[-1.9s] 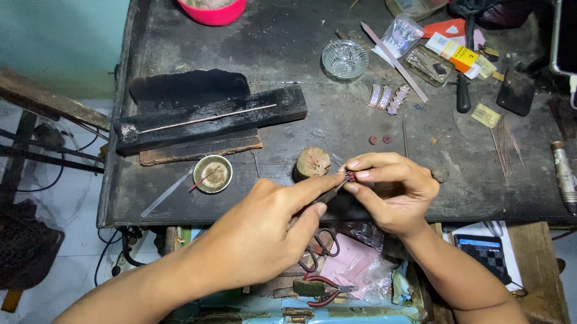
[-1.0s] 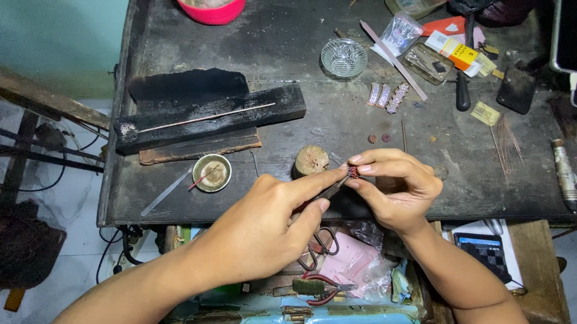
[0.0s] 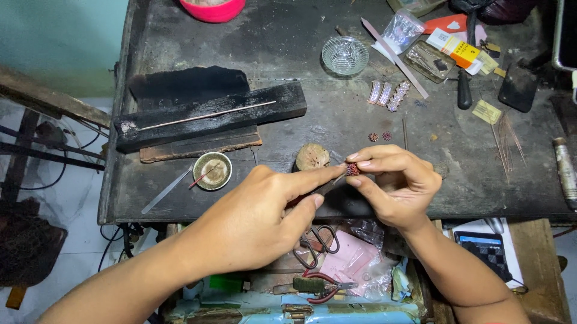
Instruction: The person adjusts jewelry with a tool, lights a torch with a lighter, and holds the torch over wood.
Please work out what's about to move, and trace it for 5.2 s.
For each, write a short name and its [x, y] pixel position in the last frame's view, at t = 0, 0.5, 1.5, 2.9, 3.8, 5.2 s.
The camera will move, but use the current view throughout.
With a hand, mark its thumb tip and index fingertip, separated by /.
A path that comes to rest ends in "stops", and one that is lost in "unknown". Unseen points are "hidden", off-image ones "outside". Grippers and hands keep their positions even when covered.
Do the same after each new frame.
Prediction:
red-handled needle-nose pliers: [325, 189] [321, 192] [318, 191] [313, 190] stops

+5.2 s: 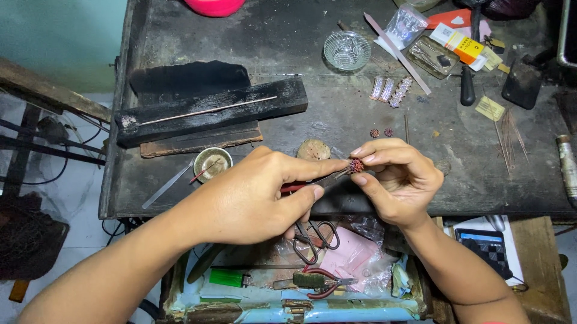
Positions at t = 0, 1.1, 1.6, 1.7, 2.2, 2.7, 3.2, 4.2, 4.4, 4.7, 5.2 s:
right hand: [356, 173]/[370, 164] [349, 174]/[360, 165] [348, 174]/[357, 166] [347, 176]/[357, 167] [353, 171]/[363, 164] [349, 173]/[364, 166] [346, 173]/[360, 167] [343, 175]/[358, 172] [344, 175]/[359, 173] [344, 179]/[357, 168] [345, 173]/[357, 165]

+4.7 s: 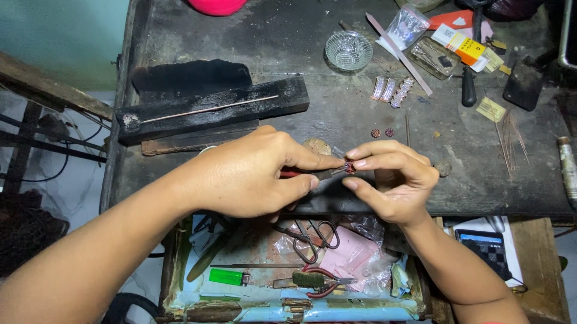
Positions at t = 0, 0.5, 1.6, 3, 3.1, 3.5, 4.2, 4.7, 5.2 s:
round beaded copper jewelry piece: [350, 167] [352, 166] [348, 168] [349, 165] [353, 165] [355, 174] [362, 173] [360, 172] [358, 171]
red-handled needle-nose pliers: [313, 175] [313, 175] [310, 175] [312, 175] [311, 176] [321, 183] [338, 207] [337, 204] [334, 201]
left hand: [317, 182]/[347, 166] [317, 181]/[350, 165] [309, 180]/[350, 172] [317, 183]/[347, 165] [308, 186]/[351, 163] [334, 197]/[341, 165] [337, 220]/[359, 178] [337, 216]/[357, 177] [335, 212]/[355, 172]
right hand: [346, 179]/[358, 168] [346, 172]/[359, 165] [344, 173]/[357, 167] [345, 171]/[358, 165] [350, 171]/[362, 164] [355, 182]/[371, 176] [364, 180]/[378, 172] [362, 180]/[373, 171] [358, 177]/[368, 169]

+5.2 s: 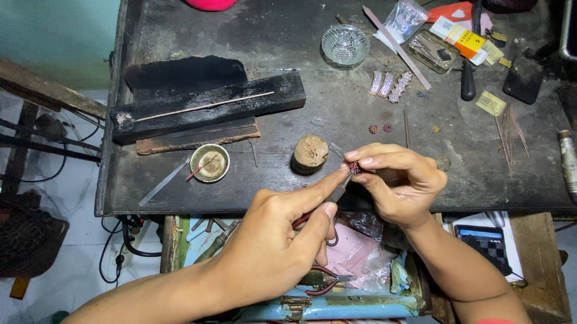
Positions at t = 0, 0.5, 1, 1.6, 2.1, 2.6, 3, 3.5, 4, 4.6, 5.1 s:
round beaded copper jewelry piece: [354, 167] [355, 168] [362, 167] [362, 168] [362, 167] stops
right hand: [354, 173]/[364, 166] [357, 174]/[365, 165] [361, 174]/[380, 173] [358, 174]/[377, 178] [361, 171]/[376, 179] [356, 170]/[377, 179] [362, 165]/[381, 168] [361, 174]/[377, 167] [364, 170]/[365, 159] [364, 170]/[374, 161] [362, 171]/[377, 164]

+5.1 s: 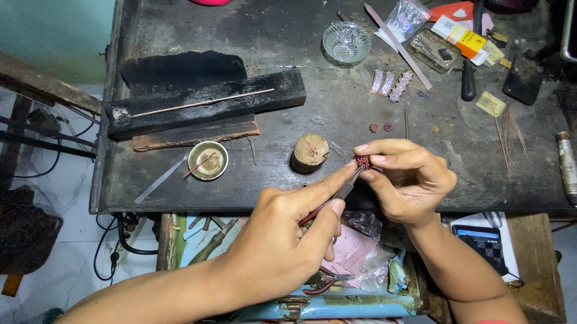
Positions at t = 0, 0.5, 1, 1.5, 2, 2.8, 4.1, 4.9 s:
round beaded copper jewelry piece: [363, 162] [369, 164] [370, 163] [372, 165] [373, 168] [371, 178] [369, 172] [364, 177]
red-handled needle-nose pliers: [337, 195] [343, 198] [344, 200] [346, 199] [351, 201] [350, 210] [348, 208] [314, 214]
left hand: [337, 208]/[358, 164] [341, 209]/[361, 167] [344, 214]/[366, 168] [347, 212]/[367, 167] [346, 214]/[367, 170] [347, 225]/[364, 177] [351, 222]/[367, 171] [334, 225]/[330, 187]
right hand: [363, 171]/[379, 163] [369, 171]/[383, 166] [370, 170]/[387, 164] [368, 171]/[387, 168] [369, 175]/[386, 179] [372, 186]/[383, 190] [363, 180]/[383, 184] [364, 184]/[383, 177]

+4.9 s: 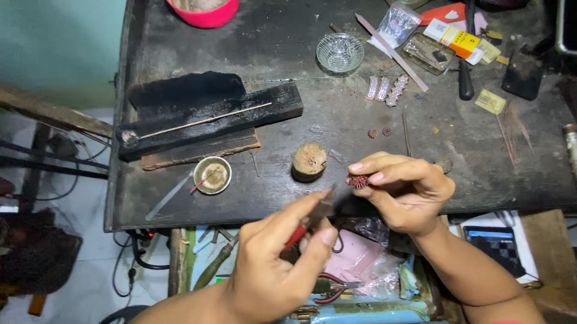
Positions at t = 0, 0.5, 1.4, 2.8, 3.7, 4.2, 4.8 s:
round beaded copper jewelry piece: [358, 182] [335, 201] hidden hidden [362, 127] stops
red-handled needle-nose pliers: [309, 221] [297, 212] [310, 198] [333, 268] [298, 232] stops
light blue wooden drawer: [320, 281] [320, 281] [320, 281] [320, 281] [293, 255] [295, 242] [295, 242]
left hand: [328, 231]/[323, 194] [328, 208]/[326, 194] [319, 198]/[318, 187] [325, 282]/[318, 269] [295, 284]/[284, 276] outside outside
right hand: [358, 189]/[377, 181] [342, 208]/[352, 195] [395, 109]/[392, 103] [353, 134]/[354, 111] [354, 169]/[353, 165] [333, 179]/[335, 174] [325, 212]/[327, 207]

